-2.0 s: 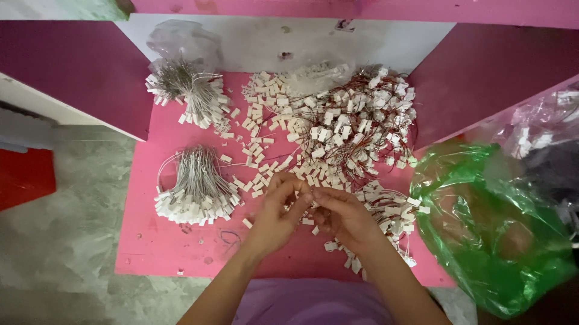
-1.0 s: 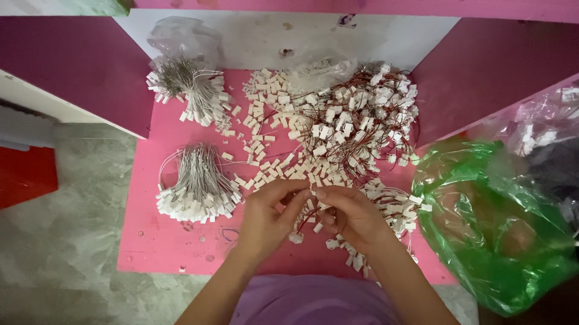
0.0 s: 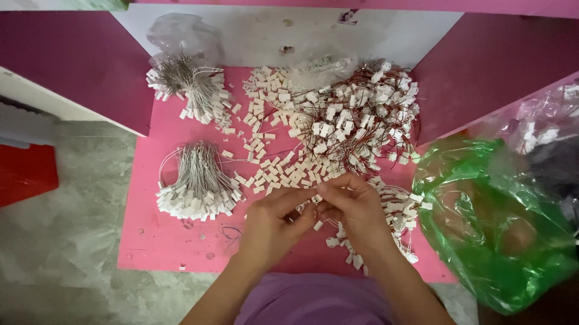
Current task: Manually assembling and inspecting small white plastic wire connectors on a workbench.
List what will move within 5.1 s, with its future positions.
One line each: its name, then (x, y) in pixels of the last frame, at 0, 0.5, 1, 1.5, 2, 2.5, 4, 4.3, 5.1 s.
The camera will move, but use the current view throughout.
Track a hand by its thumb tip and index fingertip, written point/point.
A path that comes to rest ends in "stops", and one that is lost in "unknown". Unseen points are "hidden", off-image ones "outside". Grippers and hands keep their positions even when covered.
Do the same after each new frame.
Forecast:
red wire with white connectors: (317, 200) (315, 200) (325, 207) (321, 213) (301, 219) (315, 241) (324, 212) (324, 210) (320, 196)
white wire lead with plug: hidden hidden hidden (247, 159) (290, 177) (286, 158) (326, 218) (327, 218) (322, 201)
left hand: (311, 211)/(314, 191) (314, 206)/(314, 189) (250, 187)/(253, 189) (256, 166)/(248, 155) (291, 187)/(292, 190) (288, 171)/(293, 167) (314, 215)/(315, 225) (314, 216)/(312, 225) (321, 212)/(323, 217)
right hand: (324, 188)/(325, 190) (324, 188)/(326, 191) (343, 182)/(338, 187) (331, 182)/(328, 193) (299, 187)/(291, 182) (298, 213)/(292, 208) (337, 178)/(322, 183) (329, 184)/(322, 180) (326, 185)/(322, 178)

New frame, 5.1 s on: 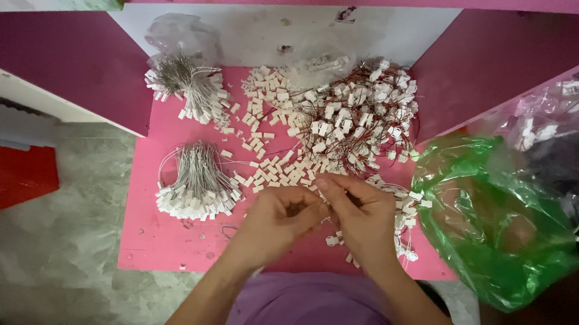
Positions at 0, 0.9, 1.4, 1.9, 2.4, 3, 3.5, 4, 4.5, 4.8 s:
red wire with white connectors: (318, 195) (348, 195) (324, 200) (315, 195) (315, 193) (321, 197) (318, 205) (410, 216) hidden hidden
left hand: (319, 211)/(322, 216) (290, 211)/(283, 209) (280, 199)/(276, 201) (309, 201)/(310, 191) (309, 202)/(312, 193) (312, 208)/(314, 192) (313, 212)/(314, 200) (301, 197)/(300, 195) (299, 162)/(296, 162) (302, 164)/(300, 155)
right hand: (324, 184)/(321, 177) (356, 184)/(353, 187) (323, 197)/(322, 205) (320, 194)/(314, 202) (324, 194)/(319, 191) (332, 187)/(331, 193) (327, 196)/(325, 199) (402, 195)/(405, 198) (328, 187)/(328, 186) (311, 192)/(311, 176)

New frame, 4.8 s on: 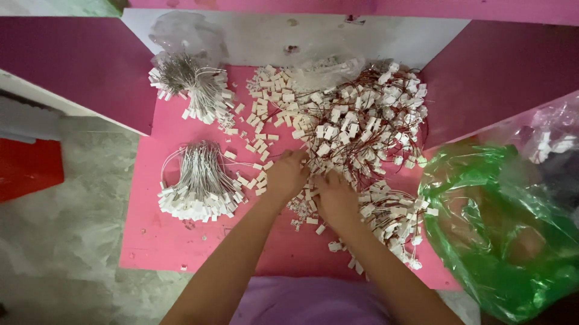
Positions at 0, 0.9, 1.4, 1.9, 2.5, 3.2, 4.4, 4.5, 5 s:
red wire with white connectors: (306, 159) (305, 173) (324, 162) (338, 164) (317, 166) (344, 182) (309, 231) (308, 232) (302, 229)
small white connector housing: hidden (330, 182) hidden hidden (331, 180) hidden (335, 191) (335, 195) (337, 198)
left hand: (306, 168)/(305, 158) (294, 182)/(296, 183) (313, 172)/(313, 170) (286, 146)/(285, 146) (315, 158)/(316, 152) (268, 143)/(269, 141) (334, 211)/(341, 216) (334, 212)/(339, 220) (314, 215)/(319, 224)
right hand: (314, 196)/(315, 180) (322, 164)/(317, 173) (345, 156)/(348, 158) (362, 166)/(358, 158) (337, 184)/(336, 176) (352, 176)/(360, 175) (347, 190)/(340, 192) (345, 194)/(338, 195) (345, 206)/(331, 176)

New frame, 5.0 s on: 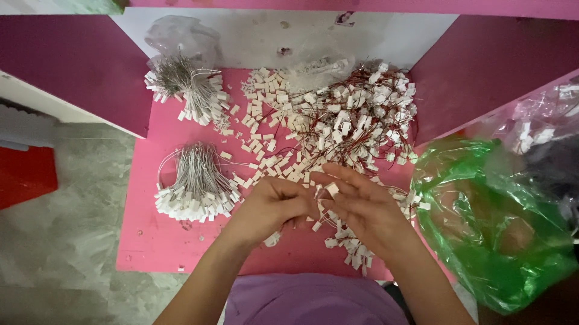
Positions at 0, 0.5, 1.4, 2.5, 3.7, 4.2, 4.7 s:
red wire with white connectors: (299, 219) (299, 222) (302, 230) (303, 228) (317, 210) (318, 202) (327, 206)
small white connector housing: (332, 189) (327, 193) (338, 211) (326, 213) (318, 210) (321, 200) (337, 201)
left hand: (309, 206)/(315, 215) (310, 215)/(314, 224) (314, 227)/(317, 237) (315, 218)/(314, 229) (309, 214)/(302, 226) (308, 196)/(310, 205) (283, 203)/(278, 203)
right hand: (339, 196)/(326, 168) (336, 201)/(325, 185) (347, 197)/(337, 199) (330, 199)/(321, 205) (319, 196)/(313, 204) (325, 189)/(319, 200) (337, 187)/(336, 203)

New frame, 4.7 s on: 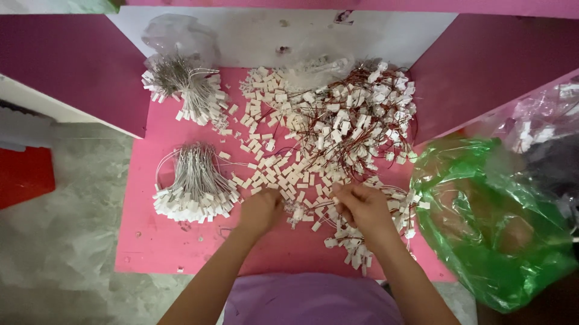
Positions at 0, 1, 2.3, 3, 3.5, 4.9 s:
red wire with white connectors: (326, 206) (303, 199) (309, 199) (316, 210) (318, 218) (310, 248)
small white connector housing: (336, 200) (303, 195) (310, 196) (337, 198) (335, 200) (314, 226)
white wire lead with plug: (236, 163) (236, 163) (236, 163) (236, 163) (239, 164) (284, 170)
left hand: (281, 202)/(276, 203) (297, 193)/(297, 185) (304, 204)/(306, 192) (249, 183)/(247, 185) (244, 167)/(243, 153) (292, 181)/(298, 183)
right hand: (336, 186)/(335, 203) (306, 188)/(305, 199) (315, 188)/(312, 192) (342, 185)/(336, 191) (337, 185)/(331, 193) (304, 207)/(303, 217)

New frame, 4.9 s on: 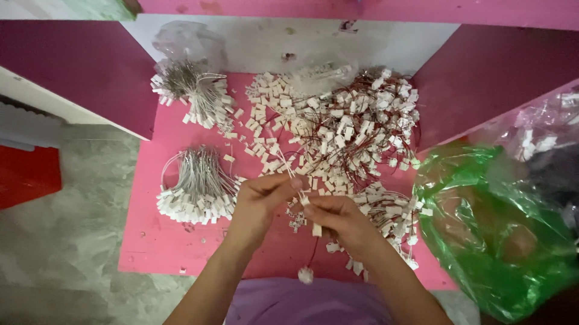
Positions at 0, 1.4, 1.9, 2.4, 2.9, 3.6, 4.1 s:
red wire with white connectors: (313, 251) (324, 226) (308, 222) (320, 206) (314, 204) (313, 198) (334, 197)
small white connector housing: (317, 229) (332, 207) (328, 199) (330, 198) hidden hidden (333, 196)
white wire lead with plug: (289, 172) (314, 186) (318, 205) (320, 206) (315, 204) (316, 198) (306, 208)
left hand: (296, 184)/(302, 186) (312, 195)/(313, 196) (307, 207)/(305, 211) (309, 217)/(304, 221) (309, 210)/(305, 215) (310, 205)/(307, 211) (286, 212)/(283, 204)
right hand: (308, 210)/(306, 220) (325, 183)/(317, 180) (331, 179)/(318, 192) (335, 176)/(324, 191) (316, 189)/(310, 186) (315, 186)/(313, 185) (340, 189)/(331, 192)

